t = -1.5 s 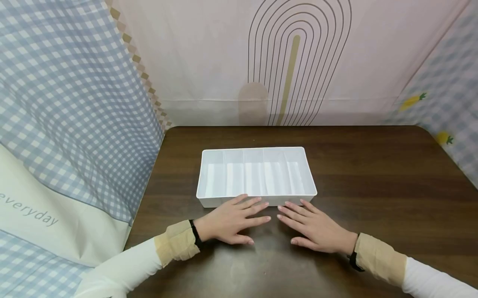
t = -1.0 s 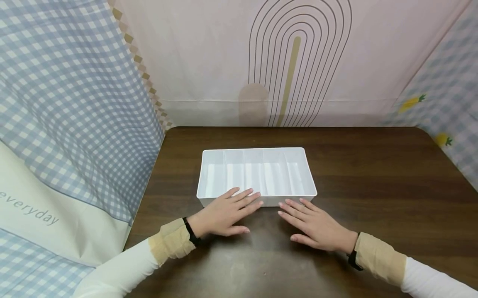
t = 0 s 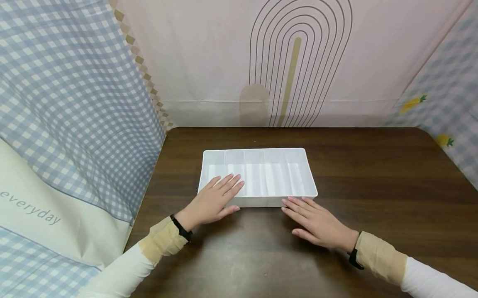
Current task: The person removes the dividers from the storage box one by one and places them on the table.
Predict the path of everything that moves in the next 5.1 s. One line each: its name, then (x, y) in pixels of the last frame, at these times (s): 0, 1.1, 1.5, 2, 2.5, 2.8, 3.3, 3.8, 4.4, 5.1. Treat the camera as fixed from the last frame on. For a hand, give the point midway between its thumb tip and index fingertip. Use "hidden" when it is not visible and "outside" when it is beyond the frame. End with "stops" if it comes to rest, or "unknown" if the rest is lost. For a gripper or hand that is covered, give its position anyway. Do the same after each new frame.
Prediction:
left hand: (243, 194) (228, 182) (222, 179) (219, 178) (218, 176) (216, 174) (209, 169) stops

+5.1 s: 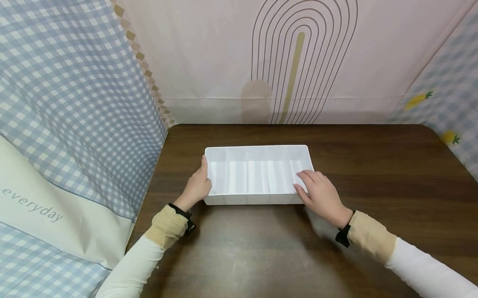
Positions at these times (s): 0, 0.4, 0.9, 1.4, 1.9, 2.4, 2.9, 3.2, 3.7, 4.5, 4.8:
right hand: (298, 181) (296, 175) (295, 167) (295, 167) (292, 172) (293, 177) stops

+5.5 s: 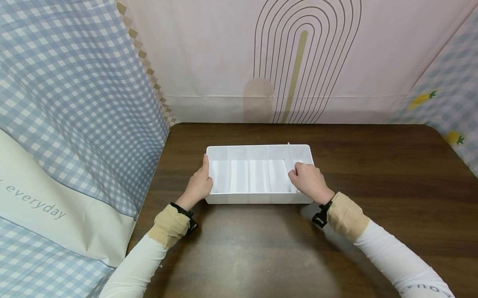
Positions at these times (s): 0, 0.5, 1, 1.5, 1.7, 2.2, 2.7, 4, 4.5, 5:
white plastic divider: (291, 168) (291, 173) (291, 172) (292, 172) (293, 171) (294, 170) (296, 167) (308, 161) (313, 158) (321, 157)
right hand: (297, 175) (297, 179) (299, 178) (300, 177) (300, 176) (303, 175) (306, 173) (319, 165) (325, 163) (337, 163)

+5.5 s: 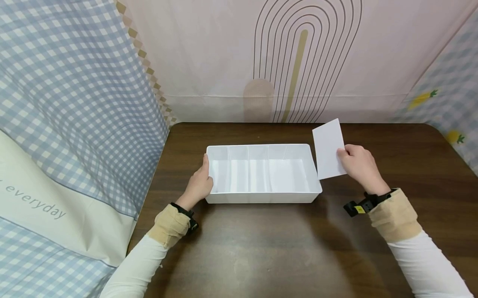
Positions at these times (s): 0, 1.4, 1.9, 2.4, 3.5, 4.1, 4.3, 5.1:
white plastic divider: (329, 149) (335, 158) (335, 163) (335, 166) (334, 172) stops
right hand: (346, 155) (346, 158) (345, 162) (344, 165) (343, 172) (345, 176) (345, 176) (348, 180)

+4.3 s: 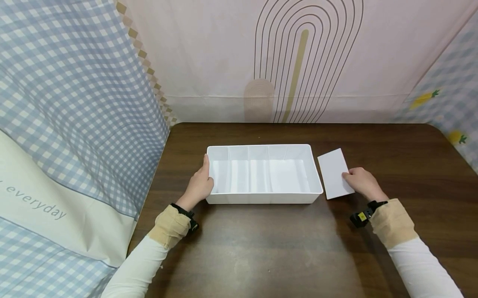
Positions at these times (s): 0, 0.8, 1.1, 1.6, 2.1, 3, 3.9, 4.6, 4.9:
right hand: (346, 177) (348, 180) (349, 183) (349, 186) (349, 187) (350, 187) (350, 182) (346, 173) (340, 170)

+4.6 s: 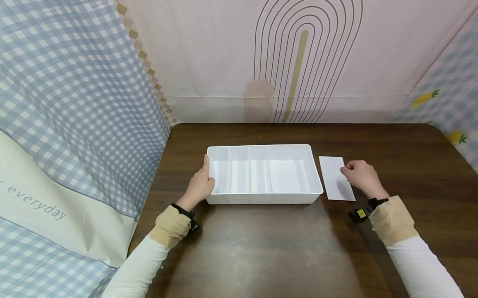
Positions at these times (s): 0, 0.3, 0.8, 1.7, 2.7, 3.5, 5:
right hand: (346, 173) (341, 169) (331, 167) (313, 169) (292, 177) (280, 178) (272, 183)

